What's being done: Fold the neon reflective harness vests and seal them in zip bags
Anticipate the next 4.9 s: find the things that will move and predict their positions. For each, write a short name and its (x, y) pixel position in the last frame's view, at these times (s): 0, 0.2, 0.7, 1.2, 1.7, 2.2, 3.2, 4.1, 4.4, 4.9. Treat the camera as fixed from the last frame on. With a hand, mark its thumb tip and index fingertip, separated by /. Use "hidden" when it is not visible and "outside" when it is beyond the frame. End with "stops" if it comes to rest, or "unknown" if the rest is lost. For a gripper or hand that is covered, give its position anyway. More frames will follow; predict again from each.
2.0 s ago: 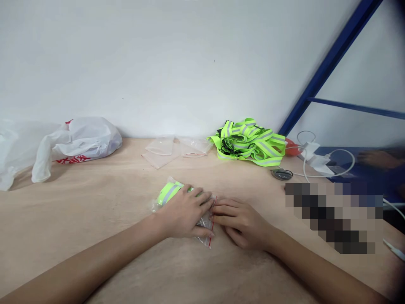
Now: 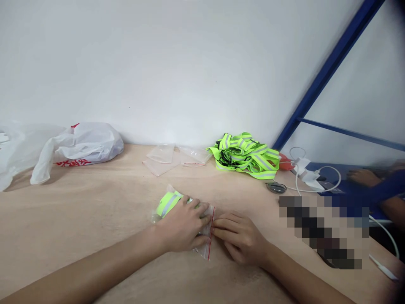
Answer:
left hand: (211, 241)/(211, 219) (212, 248)/(211, 219) (214, 255)/(210, 216) (214, 254)/(208, 217) (208, 252)/(211, 212) (207, 252)/(208, 214) (206, 255)/(211, 219) (206, 253)/(213, 215) (207, 254)/(209, 217) (208, 256)/(207, 217)
right hand: (222, 236)/(209, 236) (219, 244)/(204, 244) (219, 247)/(202, 247) (224, 225)/(207, 218) (225, 223)/(208, 214) (224, 222)/(208, 210) (223, 221)/(208, 212) (224, 221)/(209, 211) (224, 229)/(207, 225) (223, 226)/(208, 224)

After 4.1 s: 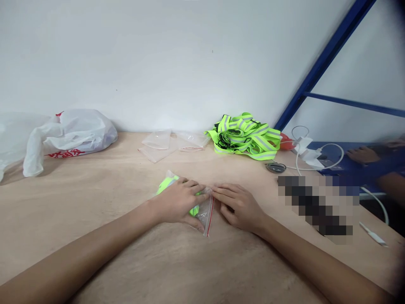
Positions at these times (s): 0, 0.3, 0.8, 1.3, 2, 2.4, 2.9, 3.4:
zip bag with folded neon vest: (184, 202) (184, 202) (184, 202) (184, 202) (182, 208) (110, 195) (119, 173) (121, 152)
left hand: (205, 231)/(211, 196) (206, 232)/(208, 199) (207, 234)/(206, 199) (206, 235)/(207, 199) (199, 234)/(201, 210) (124, 220)/(132, 207) (111, 194)/(126, 177) (119, 163)/(129, 155)
right hand: (222, 202)/(207, 193) (222, 209)/(206, 206) (221, 206)/(207, 205) (222, 208)/(207, 206) (227, 212)/(206, 210) (227, 205)/(208, 202) (225, 204)/(208, 204) (224, 203)/(210, 206)

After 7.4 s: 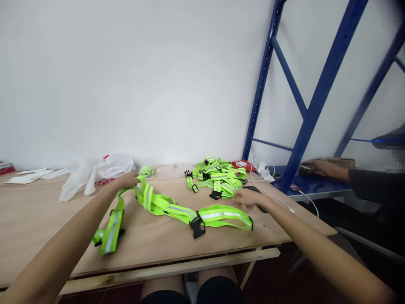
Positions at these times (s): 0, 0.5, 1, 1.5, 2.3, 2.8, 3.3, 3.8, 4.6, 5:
neon reflective harness vest: (174, 211) (168, 211) (168, 211) (165, 210) (162, 202) (165, 204) (184, 214) (184, 214) (189, 211) (188, 205)
left hand: (143, 182)/(143, 181) (188, 197)/(189, 185) (187, 183)/(188, 182) (139, 194)/(137, 195) (96, 214)/(87, 221) (92, 201)/(95, 204) (75, 196)/(80, 196) (92, 223)/(94, 209) (183, 218)/(185, 220) (157, 197)/(156, 194)
right hand: (231, 201)/(229, 198) (212, 186)/(208, 181) (211, 176)/(209, 174) (209, 182)/(208, 181) (200, 228)/(193, 223) (216, 202)/(212, 193) (258, 175)/(256, 168) (233, 190)/(232, 182) (196, 215)/(195, 218) (209, 190)/(215, 194)

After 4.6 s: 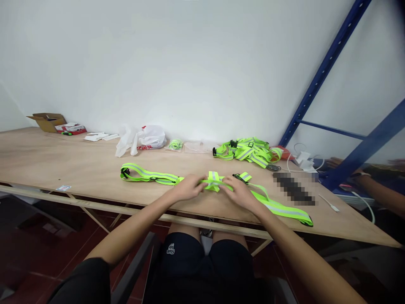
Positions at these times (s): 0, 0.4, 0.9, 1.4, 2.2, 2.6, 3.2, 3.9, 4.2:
neon reflective harness vest: (213, 181) (216, 174) (215, 168) (215, 174) (223, 168) (226, 165) (241, 170) (234, 161) (220, 160)
left hand: (209, 184)/(210, 186) (189, 161)/(187, 159) (183, 154)/(183, 150) (188, 157)/(186, 154) (199, 161)/(180, 165) (188, 164)/(187, 154) (220, 171)/(214, 186) (197, 151)/(195, 160) (187, 148)/(182, 148)
right hand: (220, 185)/(218, 188) (240, 163)/(245, 169) (245, 155)/(245, 157) (239, 167)/(242, 161) (253, 160)/(253, 158) (253, 155)/(251, 153) (255, 144)/(256, 142) (266, 145)/(264, 141) (265, 152)/(264, 147)

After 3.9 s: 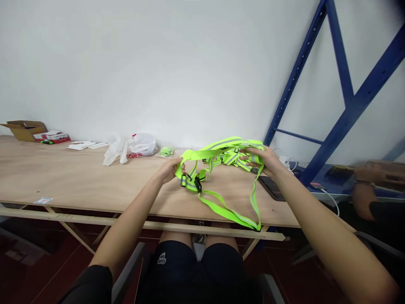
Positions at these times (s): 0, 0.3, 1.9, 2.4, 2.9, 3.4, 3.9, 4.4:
neon reflective harness vest: (218, 165) (206, 164) (211, 157) (189, 175) (186, 184) (188, 182) (209, 165) (228, 158)
left hand: (186, 157)/(185, 165) (177, 154)/(172, 154) (164, 146)/(170, 141) (160, 169)/(158, 170) (164, 190)/(163, 184) (180, 161)/(177, 154) (168, 169)/(174, 168) (193, 180)/(199, 176)
right hand: (244, 150)/(243, 147) (245, 156)/(244, 153) (297, 119)/(300, 112) (204, 151)/(198, 143) (220, 179)/(217, 177) (192, 175)/(192, 155) (226, 122)/(229, 123) (269, 105)/(270, 110)

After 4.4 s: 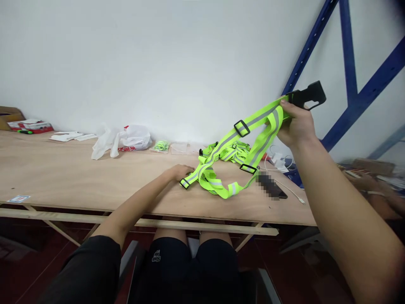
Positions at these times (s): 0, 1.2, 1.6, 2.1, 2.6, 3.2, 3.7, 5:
neon reflective harness vest: (228, 154) (191, 177) (192, 177) (184, 171) (183, 177) (185, 181) (183, 183) (185, 187)
left hand: (190, 175)/(196, 171) (154, 168)/(155, 162) (166, 188)/(166, 185) (161, 178)/(160, 170) (169, 183)/(171, 178) (181, 193)/(183, 183) (173, 199)/(177, 187) (156, 204)/(159, 200)
right hand: (279, 96)/(278, 102) (250, 162)/(247, 158) (247, 154)/(247, 151) (263, 156)/(260, 153) (268, 207)/(254, 200) (218, 208)/(213, 196) (221, 208)/(217, 196) (225, 203)/(225, 198)

